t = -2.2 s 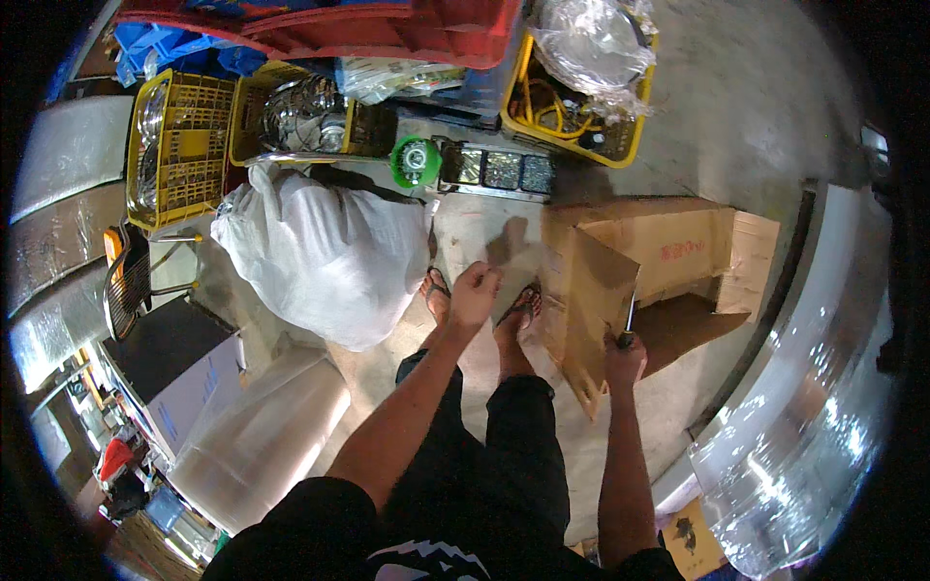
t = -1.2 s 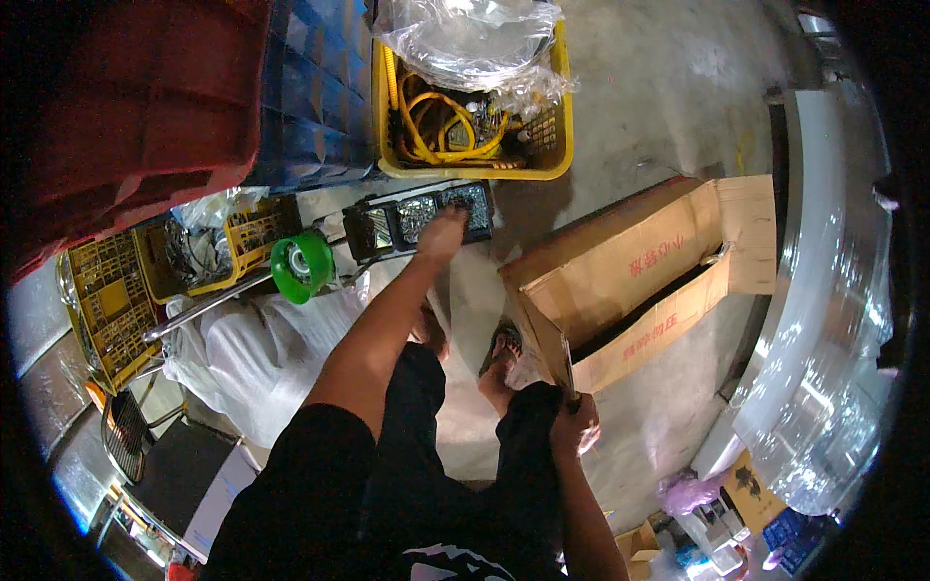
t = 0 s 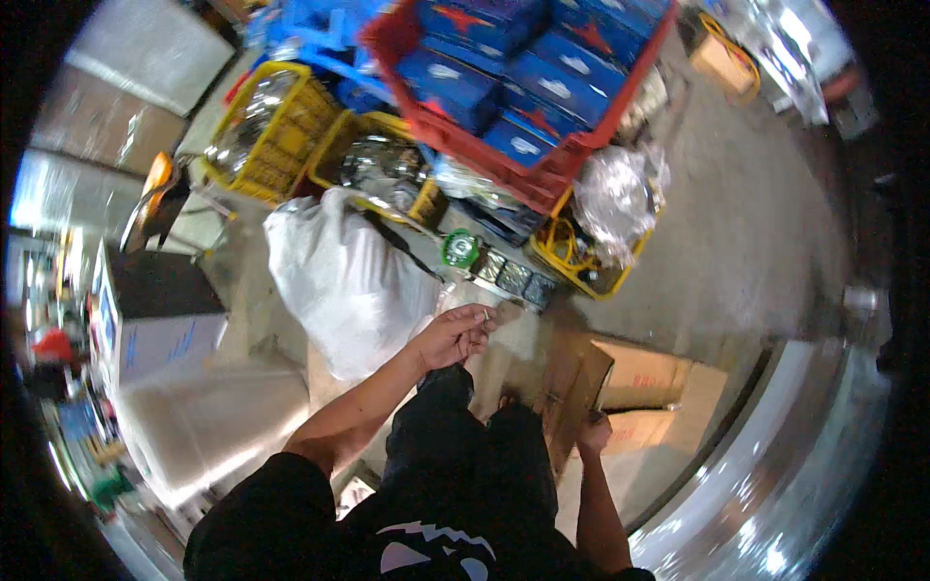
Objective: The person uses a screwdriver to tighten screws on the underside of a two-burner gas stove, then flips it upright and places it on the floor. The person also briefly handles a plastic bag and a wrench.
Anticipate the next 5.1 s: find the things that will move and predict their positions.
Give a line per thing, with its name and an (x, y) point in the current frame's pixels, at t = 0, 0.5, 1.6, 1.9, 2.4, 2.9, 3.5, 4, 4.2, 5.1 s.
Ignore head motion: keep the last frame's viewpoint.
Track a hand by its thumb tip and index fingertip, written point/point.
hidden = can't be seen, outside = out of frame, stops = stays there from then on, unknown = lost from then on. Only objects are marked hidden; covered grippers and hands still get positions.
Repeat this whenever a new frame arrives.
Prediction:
brown cardboard box with red print: (632, 395) (587, 386) (546, 496) (531, 528) stops
black and yellow screwdriver: (597, 411) (523, 374) outside outside outside outside outside stops
small metal screw: (485, 312) hidden outside outside outside outside outside outside outside hidden
left hand: (476, 316)/(490, 314) (361, 530)/(369, 527) outside outside outside outside outside outside outside outside
right hand: (582, 412)/(587, 417) (526, 391)/(525, 376) outside outside outside outside outside outside outside outside

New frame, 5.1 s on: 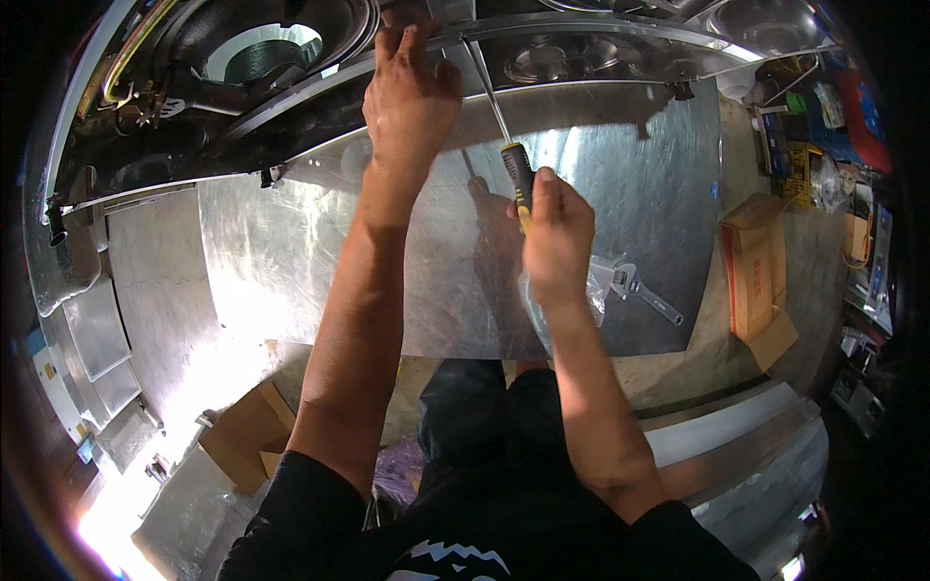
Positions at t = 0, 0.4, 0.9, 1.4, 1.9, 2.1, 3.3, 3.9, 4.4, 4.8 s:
left hand: (445, 62)/(433, 24) (439, 54)/(436, 28) (439, 21)/(439, 21) (441, 22)/(436, 21) (443, 13)/(440, 15) (439, 11)/(440, 16) (447, 15)/(439, 18) (443, 16)/(437, 23) (445, 41)/(443, 41) (462, 38)/(460, 44)
right hand: (538, 172)/(524, 192) (504, 181)/(522, 185) (508, 187)/(506, 189) (533, 180)/(499, 187) (509, 180)/(518, 176) (508, 176)/(492, 180) (517, 164)/(505, 181) (514, 173)/(493, 186) (506, 182)/(519, 183) (541, 148)/(523, 166)

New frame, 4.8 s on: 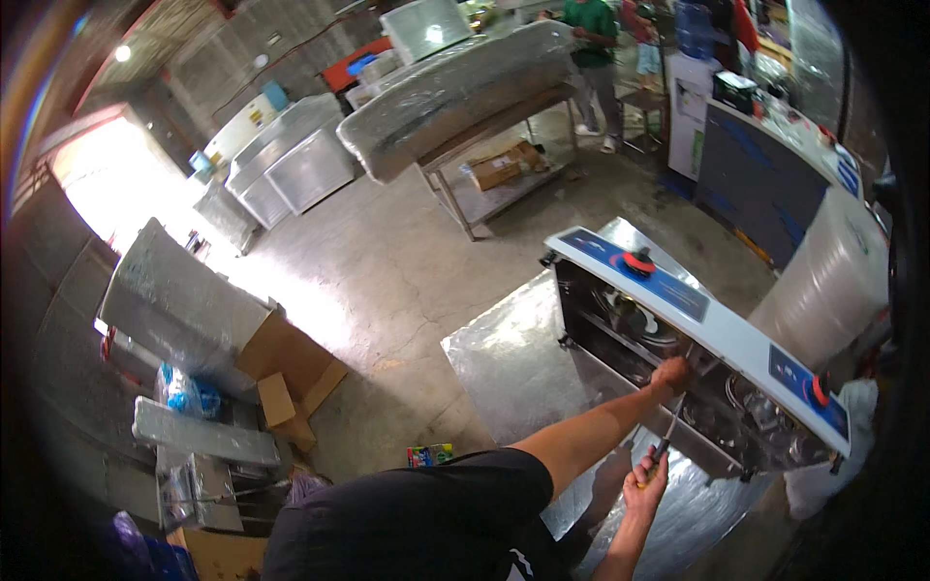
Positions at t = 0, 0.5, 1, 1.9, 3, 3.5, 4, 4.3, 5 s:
black and yellow screwdriver: (664, 443) (665, 446) (658, 444) (652, 444) (652, 425) stops
right hand: (666, 449)/(653, 450) (657, 455)/(663, 458) (648, 455)/(646, 456) (656, 452)/(642, 445) (648, 437)/(637, 434) (648, 436)/(635, 433) (646, 442)/(635, 437) (634, 442)/(636, 442) (635, 445)/(635, 449)

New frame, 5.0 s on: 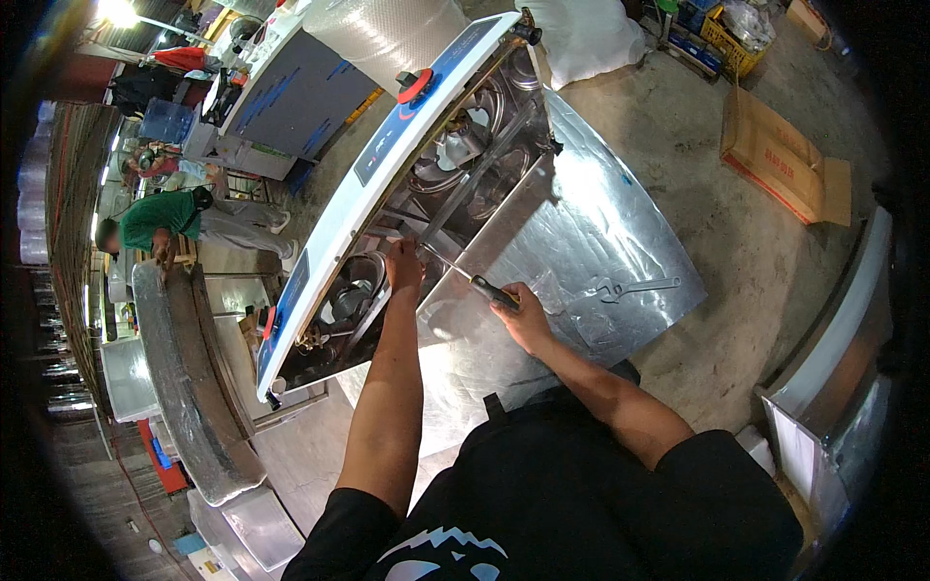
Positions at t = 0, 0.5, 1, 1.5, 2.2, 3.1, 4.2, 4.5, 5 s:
right hand: (493, 299)/(502, 294) (511, 286)/(503, 297) (501, 293)/(494, 309) (508, 286)/(499, 299) (503, 293)/(491, 313) (484, 286)/(471, 307) (475, 304)/(481, 299) (480, 295)/(488, 285) (473, 296)/(478, 293)

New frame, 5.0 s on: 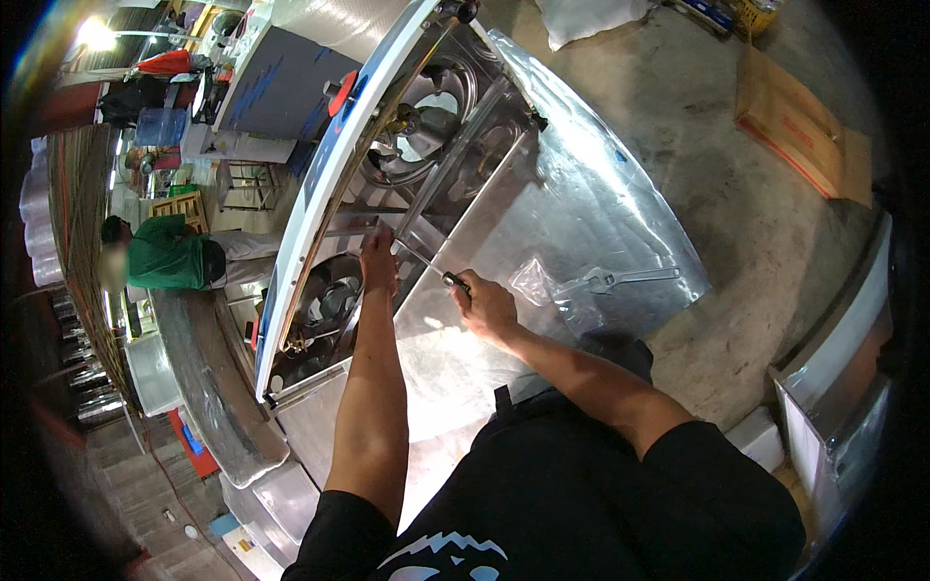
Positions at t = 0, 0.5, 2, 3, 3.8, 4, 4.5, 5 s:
left hand: (385, 227)/(392, 233) (386, 228)/(391, 235) (387, 232)/(393, 233) (388, 239)/(393, 242) (386, 238)/(394, 243) (385, 235)/(392, 241) (386, 237)/(395, 242) (405, 262)/(407, 246)
right hand: (454, 289)/(461, 284) (458, 275)/(456, 289) (451, 288)/(451, 294) (458, 279)/(457, 299) (455, 287)/(454, 297) (450, 308)/(455, 293) (449, 287)/(451, 297) (463, 298)/(472, 294)

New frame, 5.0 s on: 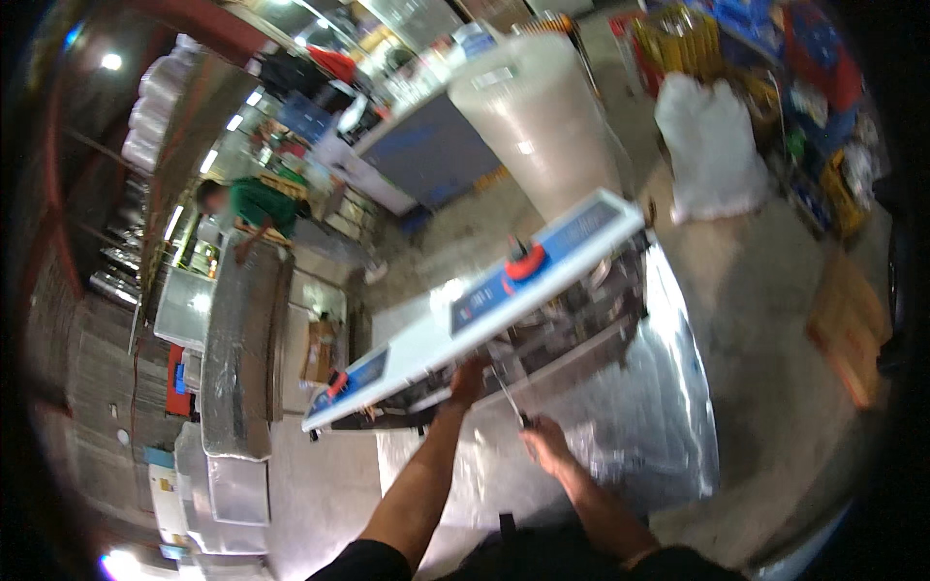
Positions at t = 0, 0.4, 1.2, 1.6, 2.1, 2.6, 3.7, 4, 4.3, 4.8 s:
black and yellow screwdriver: (523, 418) (521, 415) (522, 416) (524, 415) (522, 415) (517, 415) (597, 456) (645, 459) (654, 450) (657, 446)
left hand: (479, 374)/(487, 362) (488, 354)/(491, 360) (491, 357)/(490, 358) (490, 353)/(491, 359) (485, 355)/(487, 360) (477, 351)/(481, 358) (481, 344)/(482, 348) (485, 341)/(487, 343) stops
right hand: (519, 431)/(527, 430) (529, 411)/(520, 429) (532, 415)/(514, 426) (525, 427)/(527, 422) (533, 413)/(520, 425) (515, 424)/(524, 422) (588, 467)/(593, 463) (654, 471)/(660, 455) (664, 460)/(667, 449) (658, 468)/(670, 451)

